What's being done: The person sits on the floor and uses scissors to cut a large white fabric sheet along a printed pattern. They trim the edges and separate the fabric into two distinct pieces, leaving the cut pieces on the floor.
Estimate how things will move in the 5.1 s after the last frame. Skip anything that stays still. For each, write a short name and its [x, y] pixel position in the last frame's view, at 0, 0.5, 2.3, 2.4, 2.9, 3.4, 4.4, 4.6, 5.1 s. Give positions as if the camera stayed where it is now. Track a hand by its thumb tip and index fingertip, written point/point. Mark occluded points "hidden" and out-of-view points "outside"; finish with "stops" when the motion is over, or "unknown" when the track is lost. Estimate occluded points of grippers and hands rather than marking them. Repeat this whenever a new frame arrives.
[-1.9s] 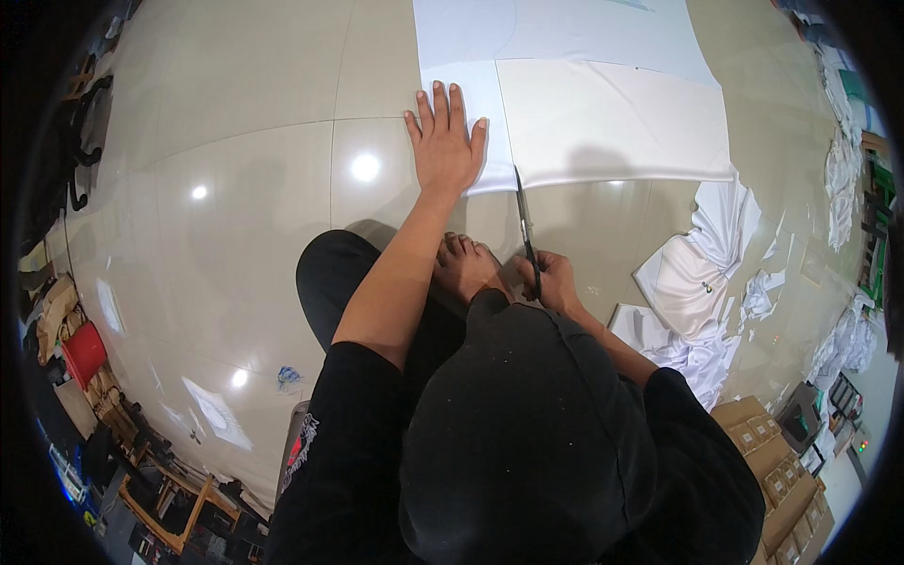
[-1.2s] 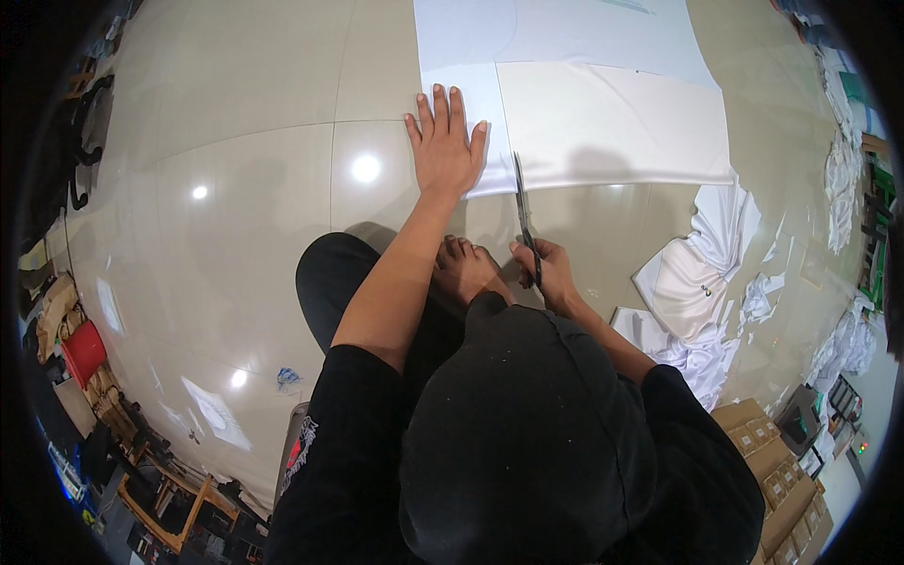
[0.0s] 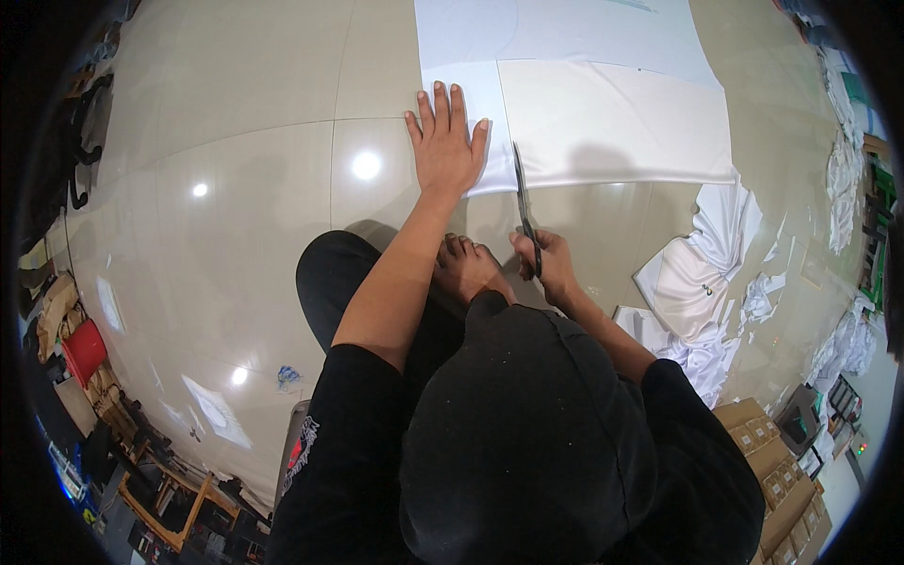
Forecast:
black scissors: [524, 213] [522, 202] [519, 177] [519, 172] [519, 172] [517, 150] [513, 131] [513, 133] [512, 120]
right hand: [514, 236]/[521, 251] [510, 225]/[517, 241] [507, 197]/[513, 214] [506, 191]/[512, 207] [506, 193]/[514, 207] [506, 172]/[512, 187] [501, 151]/[507, 167] [501, 155]/[507, 167] [500, 137]/[507, 153]

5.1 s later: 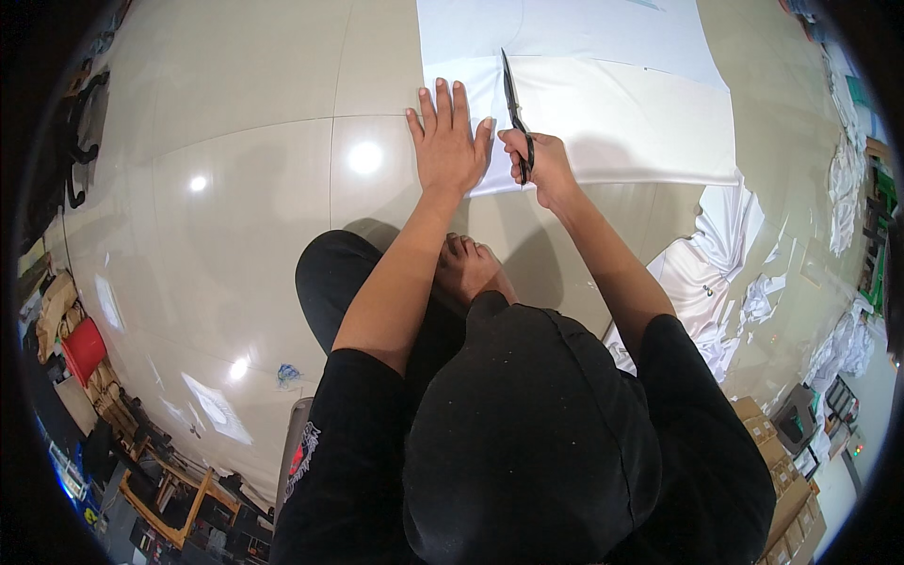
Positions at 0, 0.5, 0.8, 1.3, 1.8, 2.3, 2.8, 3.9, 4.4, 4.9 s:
black scissors: [516, 117] [517, 119] [515, 109] [516, 112] [700, 135] [680, 70] [675, 82] [646, 200] [594, 214] [581, 230]
large white printed fabric sheet: [578, 78] [578, 78] [578, 78] [578, 78] [581, 81] [551, 86] [561, 93] [583, 117] [581, 105] [581, 105]
white fabric offcut: hidden hidden hidden hidden [470, 127] [453, 142] [488, 177] [489, 207] [509, 212] [506, 208]
right hand: [503, 135]/[509, 151] [504, 140]/[511, 154] [504, 128]/[511, 144] [503, 132]/[509, 146] [672, 134]/[683, 149] [660, 82]/[687, 88] [651, 97]/[682, 100] [629, 217]/[661, 211] [571, 233]/[592, 222] [559, 248]/[552, 250]

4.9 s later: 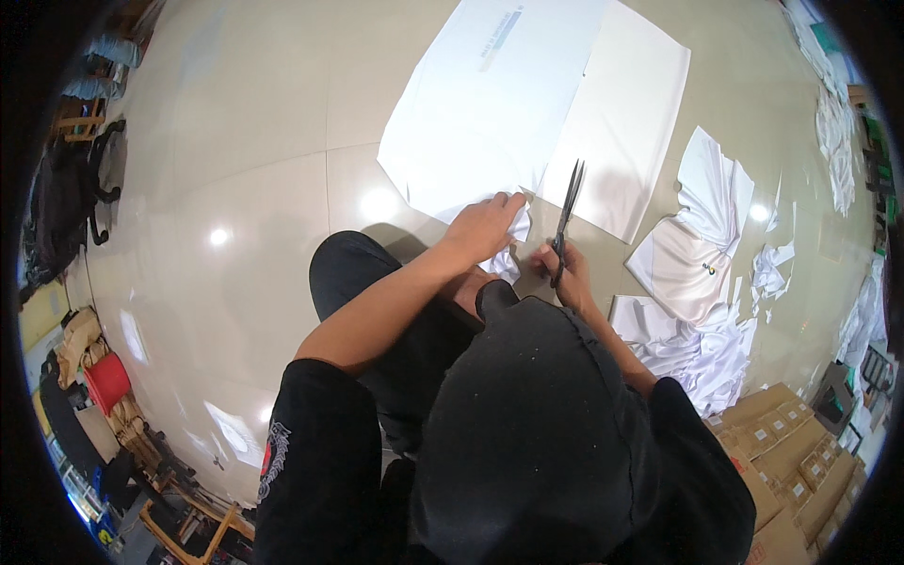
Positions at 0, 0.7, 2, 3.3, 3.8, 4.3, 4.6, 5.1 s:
black scissors: [562, 226] [533, 237] [529, 225] [529, 222] [529, 222] [531, 223] [536, 223] [543, 220]
right hand: [542, 245]/[539, 250] [524, 256]/[527, 275] [519, 248]/[524, 263] [517, 243]/[522, 259] [516, 245]/[523, 259] [521, 247]/[526, 260] [530, 251]/[536, 261] [542, 249]/[548, 258]

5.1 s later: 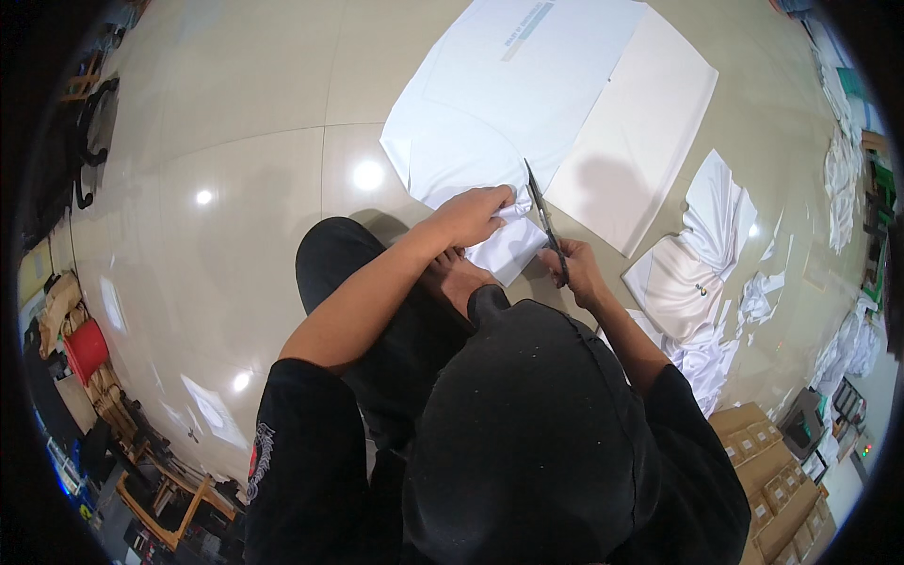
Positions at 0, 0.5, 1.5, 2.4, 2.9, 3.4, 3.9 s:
black scissors: [545, 222] [549, 220] [549, 198] [555, 195] [548, 177] stops
right hand: [541, 252]/[545, 261] [546, 252]/[553, 259] [551, 231]/[560, 240] [560, 230]/[572, 236] [554, 207]/[570, 217] [559, 209]/[573, 217] [563, 205]/[578, 213]

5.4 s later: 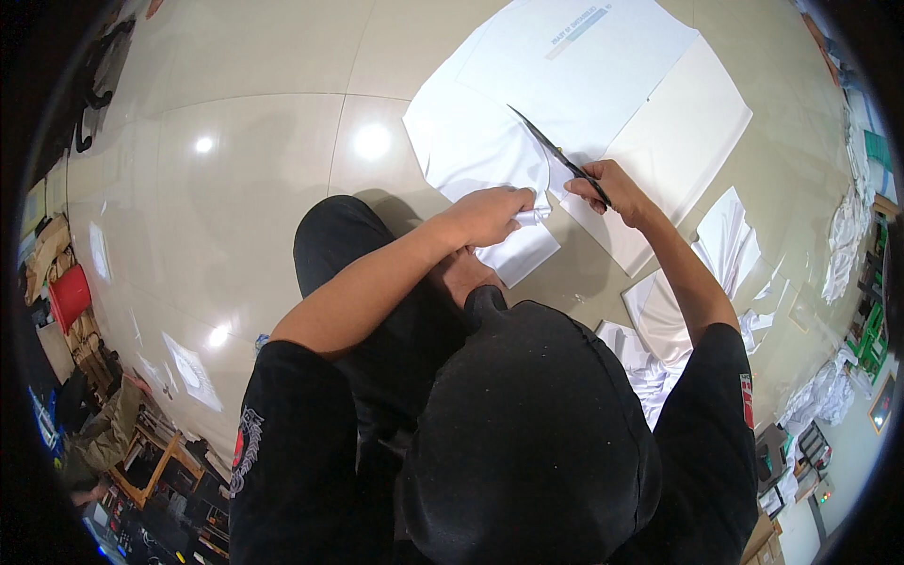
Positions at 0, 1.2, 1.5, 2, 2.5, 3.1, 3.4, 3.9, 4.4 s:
black scissors: [559, 154] [549, 139] [547, 135] [548, 136] [549, 134] [532, 122] [532, 123] [518, 113] [516, 111]
right hand: [567, 186]/[588, 196] [560, 169]/[581, 178] [561, 165]/[580, 172] [566, 168]/[581, 174] [565, 165]/[582, 171] [548, 157]/[570, 161] [549, 156]/[569, 159] [533, 145]/[556, 149] [529, 142]/[549, 147]

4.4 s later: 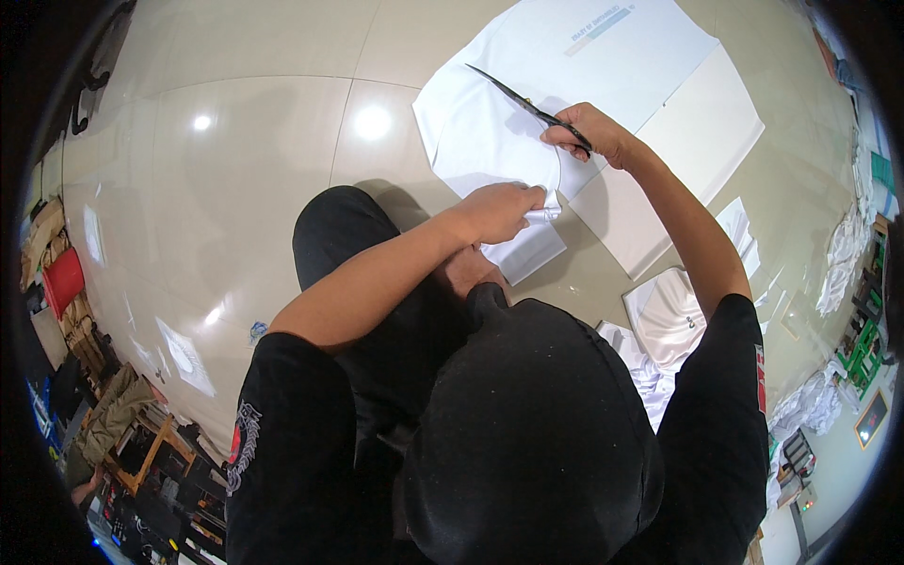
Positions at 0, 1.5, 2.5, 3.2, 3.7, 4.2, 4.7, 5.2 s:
black scissors: [531, 106] [499, 154] [575, 343] [584, 333] [592, 352] [603, 376] hidden hidden
large white printed fabric sheet: [609, 121] [609, 121] [609, 121] [587, 97] [604, 91] [564, 151] [541, 158] [450, 197]
white fabric offcut: [492, 174] [528, 218] [605, 349] [605, 349] hidden hidden hidden hidden
left hand: [526, 224]/[532, 209] [542, 299]/[561, 291] [529, 189]/[534, 177] [461, 128]/[458, 115] [457, 134]/[468, 135] [161, 248]/[137, 217] [476, 265]/[498, 204] [347, 427]/[375, 376]
right hand: [543, 139]/[562, 145] [502, 202]/[517, 198] [560, 360]/[569, 362] [567, 360]/[588, 356] [587, 246]/[627, 214] [570, 247]/[573, 225] [519, 295]/[508, 264] [586, 138]/[614, 130]

